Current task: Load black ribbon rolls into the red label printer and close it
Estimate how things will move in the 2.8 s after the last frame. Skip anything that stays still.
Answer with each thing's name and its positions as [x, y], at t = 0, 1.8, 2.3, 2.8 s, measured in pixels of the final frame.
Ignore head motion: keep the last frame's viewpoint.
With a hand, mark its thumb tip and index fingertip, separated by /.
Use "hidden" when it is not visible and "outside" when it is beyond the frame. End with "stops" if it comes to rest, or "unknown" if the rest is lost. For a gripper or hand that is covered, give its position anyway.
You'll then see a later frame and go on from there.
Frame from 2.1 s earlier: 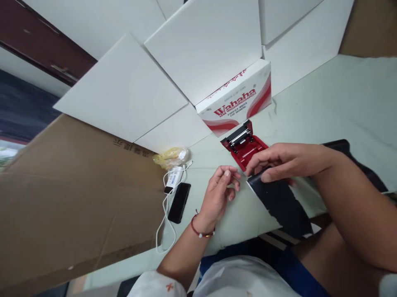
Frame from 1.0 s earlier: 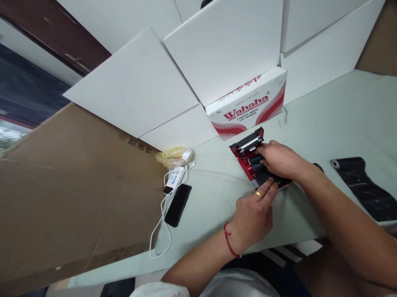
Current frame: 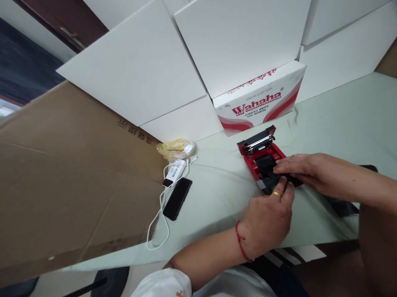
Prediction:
left hand: [284, 206]/[292, 185] [260, 182]/[244, 164] [257, 184]/[245, 164] [216, 177]/[219, 178]

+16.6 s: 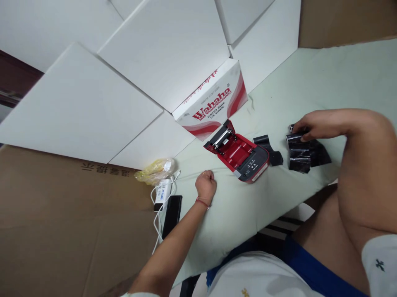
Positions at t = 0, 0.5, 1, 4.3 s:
matte black ribbon roll: [262, 141] [261, 142] [268, 152] [271, 146]
glossy black ribbon roll: [258, 156] [283, 159] [306, 161] hidden
left hand: [208, 183]/[213, 181] [208, 182]/[213, 181] [209, 182]/[214, 181] [240, 177]/[227, 161]

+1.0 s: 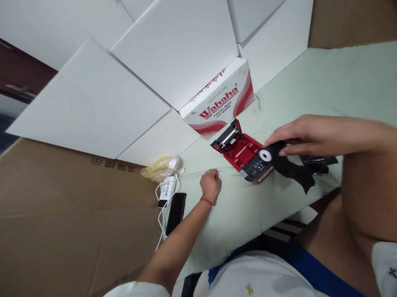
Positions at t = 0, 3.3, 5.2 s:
matte black ribbon roll: [274, 153] [280, 146] [280, 146]
glossy black ribbon roll: [315, 163] hidden [308, 142]
left hand: [213, 180]/[218, 180] [246, 176]/[232, 160] [214, 182]/[218, 177]
right hand: [270, 151]/[261, 142] [277, 164]/[270, 168] [309, 139]/[296, 137]

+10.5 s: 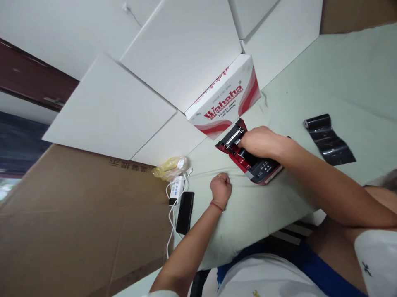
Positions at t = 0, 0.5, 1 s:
glossy black ribbon roll: hidden [299, 122] [312, 135]

